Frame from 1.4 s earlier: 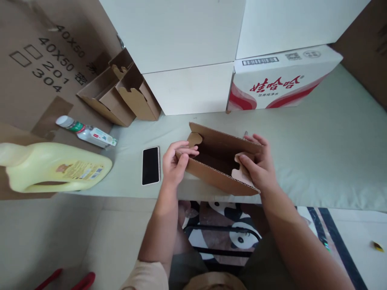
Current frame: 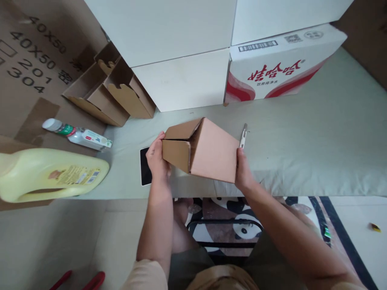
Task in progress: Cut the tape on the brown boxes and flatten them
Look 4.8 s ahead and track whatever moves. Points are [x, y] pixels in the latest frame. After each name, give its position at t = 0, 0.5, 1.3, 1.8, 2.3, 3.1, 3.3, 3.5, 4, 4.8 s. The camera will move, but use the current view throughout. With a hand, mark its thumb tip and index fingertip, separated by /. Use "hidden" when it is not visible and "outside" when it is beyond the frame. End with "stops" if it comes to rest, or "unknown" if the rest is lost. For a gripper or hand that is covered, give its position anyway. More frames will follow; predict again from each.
brown cardboard box: [203, 150] [204, 135] [212, 141] [211, 142] [211, 142] [204, 136] [203, 135] [204, 134] [205, 136] [188, 130]
white utility knife: [244, 137] [244, 137] [244, 137] [244, 139] [261, 135] [233, 157] [230, 158] [232, 158] [238, 159] [236, 144]
left hand: [160, 138]/[164, 136] [177, 140]/[190, 146] [207, 163]/[214, 157] [209, 164]/[215, 156] [210, 164]/[217, 156] [217, 165]/[221, 156] [216, 165]/[221, 156] [216, 165]/[221, 156] [217, 165]/[221, 158] [163, 143]/[155, 141]

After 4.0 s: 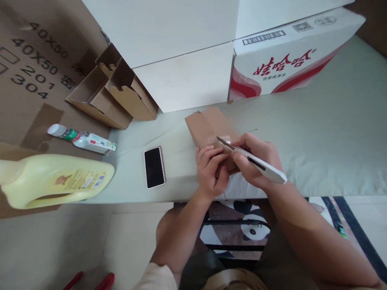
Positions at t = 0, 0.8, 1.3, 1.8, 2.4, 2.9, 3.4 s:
brown cardboard box: [212, 135] [192, 129] [207, 131] [214, 129] [222, 133] [222, 134] [225, 135]
white utility knife: [252, 160] [243, 143] [252, 132] [252, 132] hidden hidden hidden
smartphone in a white case: [154, 167] [154, 167] [154, 167] [154, 167] [155, 164] [164, 159] [166, 158]
left hand: [225, 166]/[229, 158] [167, 144]/[159, 142] [180, 149]/[176, 143] [188, 149]/[187, 145] [164, 151]/[160, 148] [175, 160]/[160, 145] [177, 160]/[167, 144]
right hand: [232, 151]/[231, 149] [244, 151]/[245, 137] [224, 161]/[225, 143] [228, 151]/[236, 136] [265, 133]/[263, 138] [265, 133]/[264, 140] [269, 135]/[267, 140]

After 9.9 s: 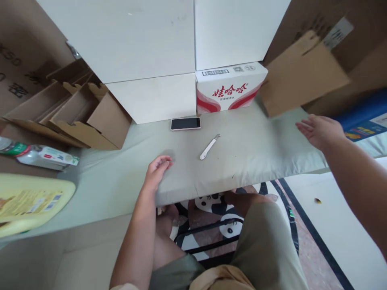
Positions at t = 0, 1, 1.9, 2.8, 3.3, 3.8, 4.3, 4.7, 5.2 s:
brown cardboard box: [94, 118] [25, 142] [125, 172] [172, 159] [171, 146] [175, 143] [162, 158] [167, 161] [154, 164]
white utility knife: [209, 147] [209, 147] [209, 147] [209, 147] [209, 147] [209, 147] [209, 147] [209, 147] [194, 149]
left hand: [170, 162]/[169, 160] [129, 164]/[133, 162] [122, 165]/[132, 149] [158, 154]/[161, 151] [145, 149]/[151, 149] [167, 158]/[171, 164] [144, 161]/[148, 148] [147, 162]/[153, 153] [150, 164]/[154, 153]

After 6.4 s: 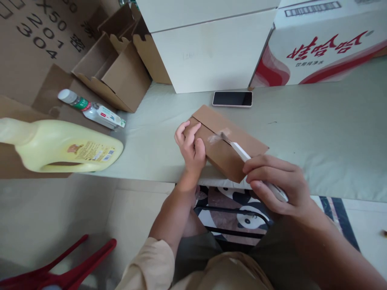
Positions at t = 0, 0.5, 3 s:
brown cardboard box: [225, 143] [225, 143] [239, 121]
white utility knife: [254, 166] [253, 167] [286, 129]
right hand: [251, 181]/[250, 188] [249, 176]/[247, 188] [251, 142]/[263, 133]

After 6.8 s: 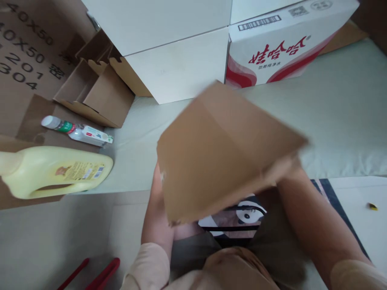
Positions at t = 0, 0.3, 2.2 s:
brown cardboard box: [224, 153] [210, 122] hidden
right hand: [267, 121]/[247, 127] [248, 131]/[233, 133] unknown

